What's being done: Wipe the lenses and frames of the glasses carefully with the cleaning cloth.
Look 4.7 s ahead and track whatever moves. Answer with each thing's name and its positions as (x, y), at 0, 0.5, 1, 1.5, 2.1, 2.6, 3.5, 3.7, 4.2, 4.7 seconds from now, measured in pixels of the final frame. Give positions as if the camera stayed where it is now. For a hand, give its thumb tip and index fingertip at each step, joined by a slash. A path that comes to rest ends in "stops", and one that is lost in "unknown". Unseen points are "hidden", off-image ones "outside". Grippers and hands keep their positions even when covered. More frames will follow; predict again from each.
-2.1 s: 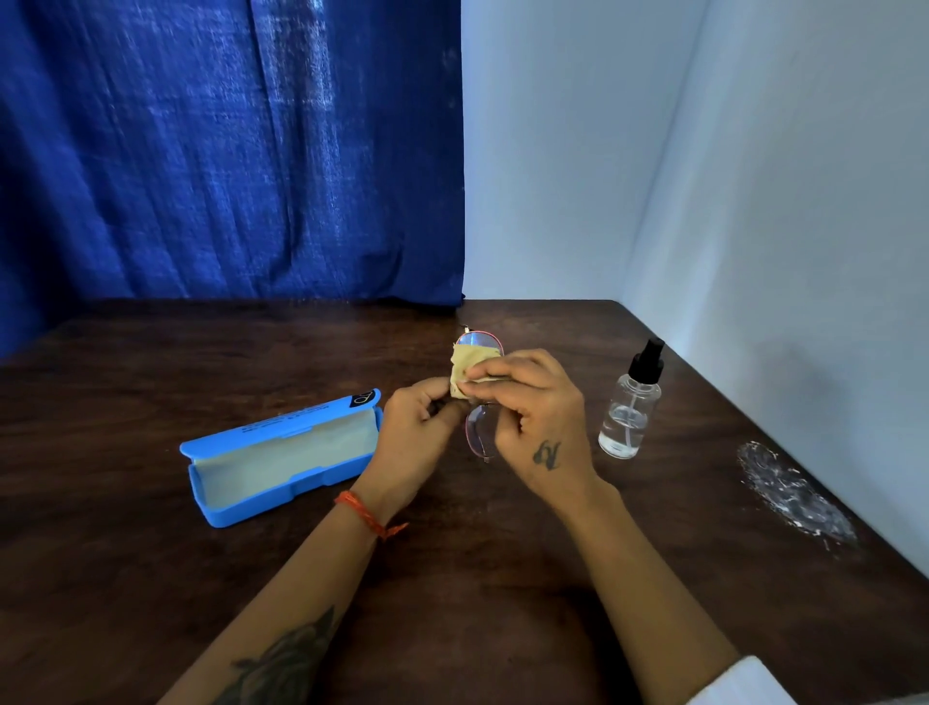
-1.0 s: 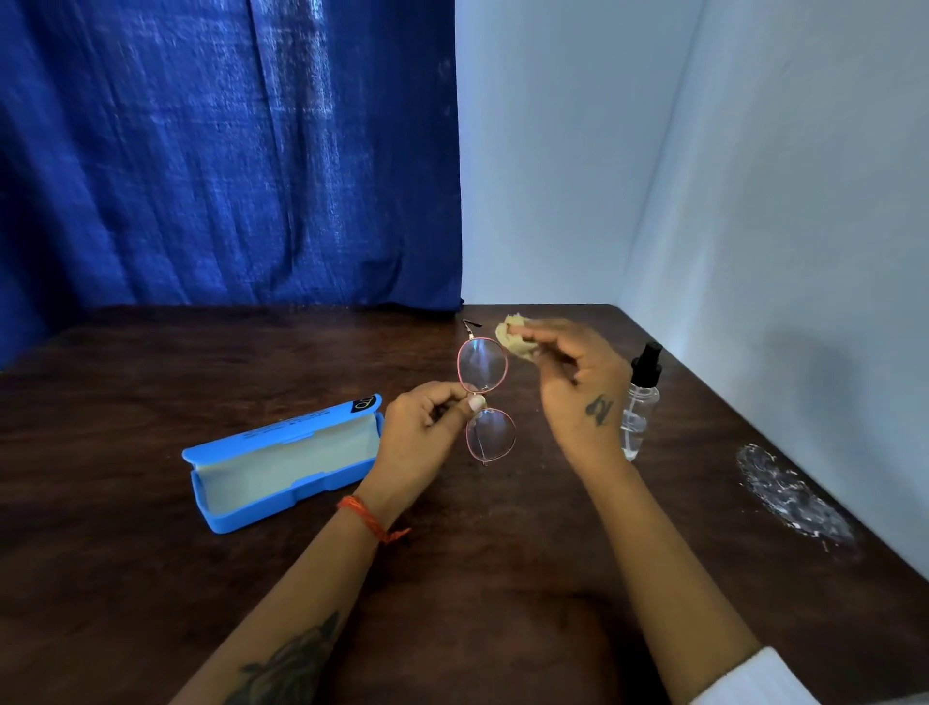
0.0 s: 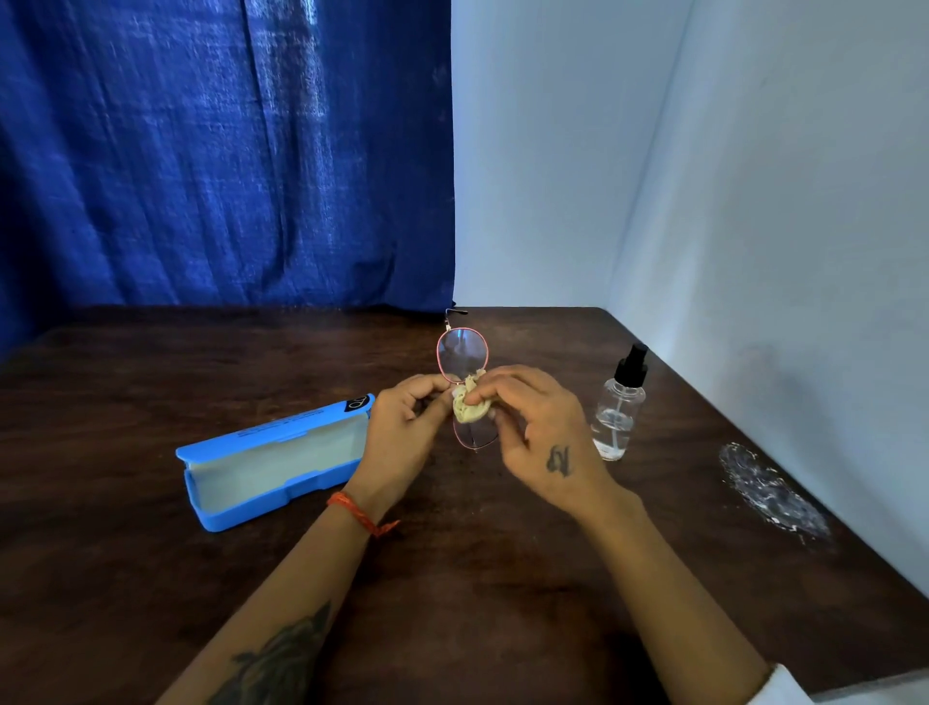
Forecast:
pink-rimmed eyeglasses: (464, 375) (462, 376) (466, 373) (465, 376) (478, 425) (464, 375) (436, 364) (431, 362) (419, 362) (453, 392)
yellow cleaning cloth: (470, 398) (505, 422) (467, 421) (557, 412) (439, 336) (549, 348) (499, 428) (512, 429) (577, 374) (455, 322)
left hand: (455, 391)/(470, 381) (456, 377)/(466, 371) (462, 383)/(469, 376) (461, 377)/(470, 386) (463, 396)/(475, 393) (459, 378)/(468, 382) (421, 363)/(435, 357) (419, 365)/(431, 355) (406, 364)/(416, 353) (448, 399)/(455, 399)
right hand: (499, 410)/(471, 397) (504, 422)/(508, 405) (450, 423)/(445, 409) (560, 412)/(568, 397) (472, 383)/(457, 361) (552, 355)/(550, 333) (508, 437)/(497, 412) (527, 441)/(515, 416) (597, 393)/(582, 370) (461, 341)/(454, 327)

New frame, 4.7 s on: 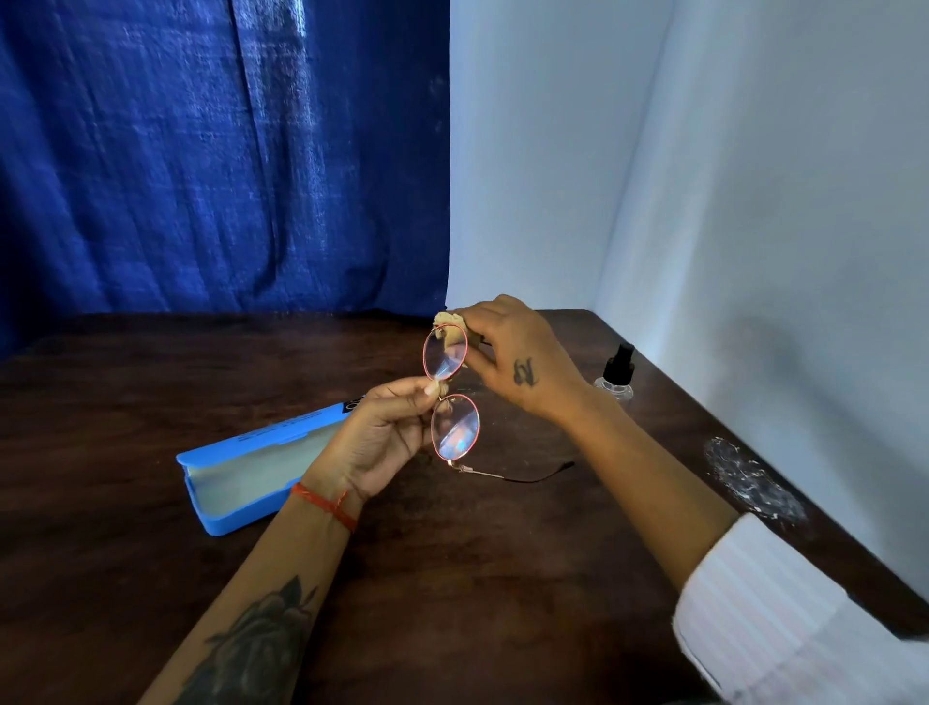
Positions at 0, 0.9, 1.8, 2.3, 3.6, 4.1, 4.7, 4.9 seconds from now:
pink-rimmed eyeglasses: (450, 392) (434, 388) (435, 372) (448, 368) (519, 441) (516, 462) (504, 450) (503, 454)
yellow cleaning cloth: (450, 326) (561, 322) (483, 492) stops
left hand: (446, 399)/(452, 400) (409, 382)/(420, 374) (425, 365)/(436, 359) (433, 370)/(444, 360) (427, 420)/(450, 403) (415, 423)/(436, 419) (403, 489)/(421, 475) (409, 493)/(423, 483)
right hand: (456, 344)/(448, 330) (563, 328)/(554, 313) (500, 438)/(493, 428) (492, 395)/(497, 381) (538, 410)/(517, 400) (524, 438)/(512, 425) (526, 444)/(525, 443) (532, 462)/(528, 456)

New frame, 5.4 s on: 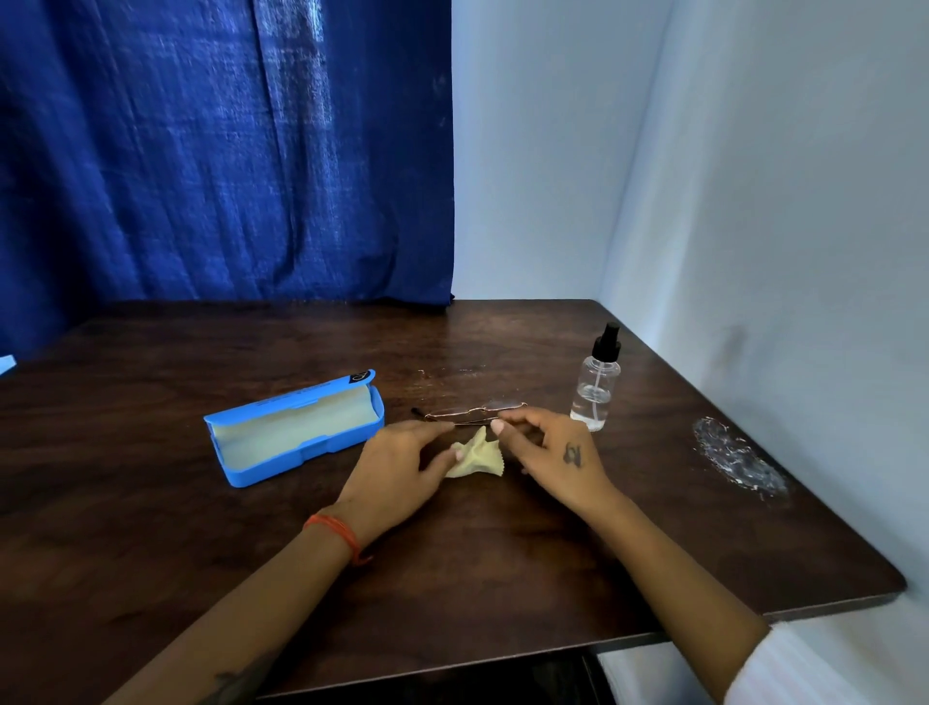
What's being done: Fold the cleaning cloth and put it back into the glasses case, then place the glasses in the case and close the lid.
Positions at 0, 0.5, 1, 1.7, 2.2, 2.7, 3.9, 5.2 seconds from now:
yellow cleaning cloth: (476, 456) (459, 471) (441, 467) (460, 473) (470, 467) (475, 453) (444, 505) (371, 464)
left hand: (459, 444)/(456, 414) (449, 474)/(446, 456) (422, 486)/(419, 447) (426, 507)/(441, 450) (463, 497)/(462, 450) (415, 435)/(456, 450) (391, 503)/(397, 498) (315, 465)/(313, 454)
right hand: (493, 427)/(494, 416) (479, 463)/(482, 453) (483, 452)/(493, 449) (492, 474)/(485, 453) (445, 463)/(450, 438) (472, 427)/(468, 412) (491, 489)/(484, 489) (430, 452)/(427, 443)

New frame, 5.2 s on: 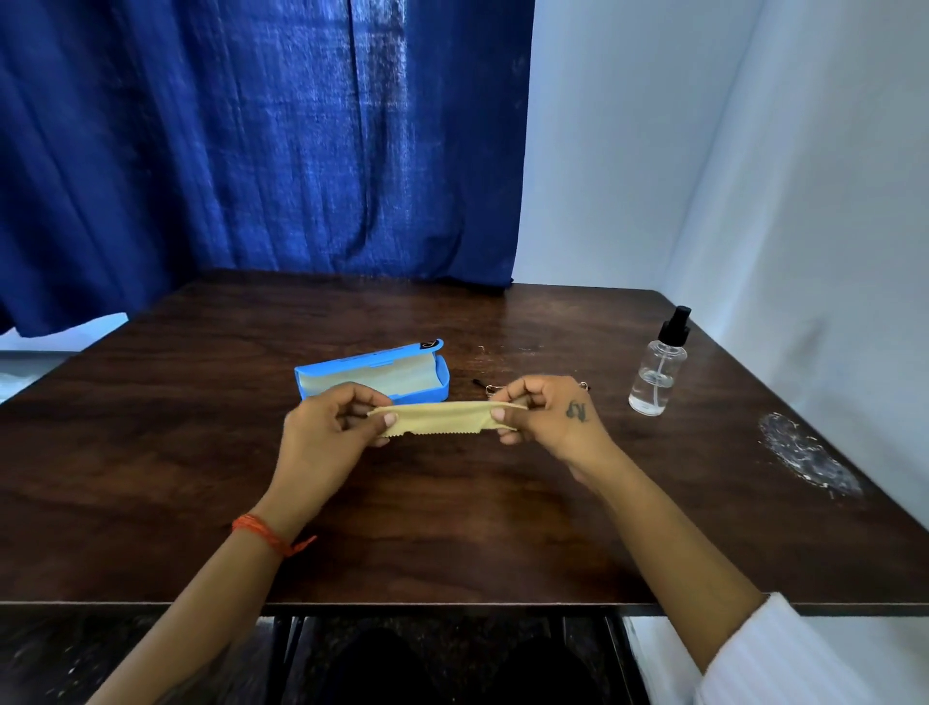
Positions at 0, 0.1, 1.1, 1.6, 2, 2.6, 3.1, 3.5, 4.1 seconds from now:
pink-rimmed eyeglasses: (501, 387) (501, 387) (501, 387) (501, 387) (501, 387) (501, 387) (501, 387) (516, 385) (519, 374)
yellow cleaning cloth: (443, 419) (413, 402) (368, 388) (365, 392) (361, 368) stops
blue glasses case: (374, 376) (374, 376) (374, 376) (374, 376) (374, 376) (378, 370) (392, 375) stops
left hand: (392, 415)/(392, 405) (364, 403)/(364, 390) (313, 413)/(325, 389) (358, 436)/(356, 412) (359, 400)/(351, 345) (339, 336)/(324, 308) (353, 346)/(342, 314) (354, 346)/(343, 318) (356, 346)/(346, 322)
right hand: (494, 415)/(493, 407) (470, 396)/(466, 385) (435, 389)/(419, 376) (391, 408)/(395, 397) (344, 466)/(355, 397) (348, 464)/(355, 397) (540, 419)/(530, 397) (550, 416)/(529, 401) (550, 405)/(539, 397)

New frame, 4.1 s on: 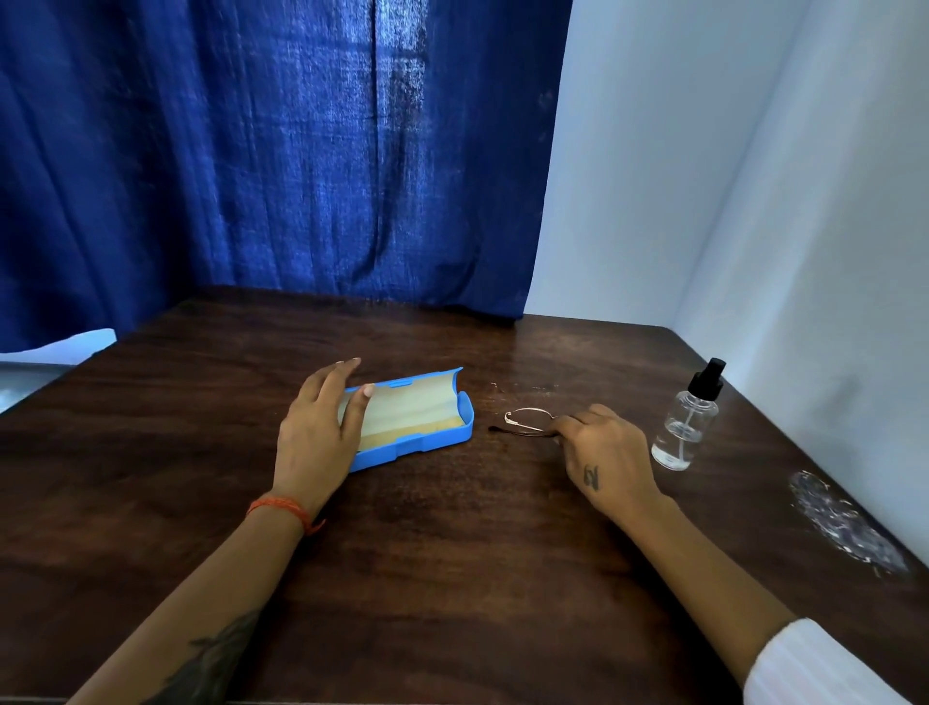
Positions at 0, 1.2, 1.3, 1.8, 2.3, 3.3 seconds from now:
pink-rimmed eyeglasses: (540, 423) (391, 425) (391, 427) (405, 427) hidden hidden
blue glasses case: (408, 417) (402, 413) (403, 413) (401, 428) (400, 436) (450, 433)
left hand: (366, 386)/(355, 359) (363, 386)/(357, 363) (363, 386)/(357, 363) (364, 399)/(371, 391) (373, 435)/(383, 403) (414, 428)/(386, 386)
right hand: (569, 455)/(557, 446) (418, 458)/(401, 450) (418, 457)/(401, 448) (456, 372)/(455, 343) (417, 450)/(406, 395) (495, 419)/(497, 389)

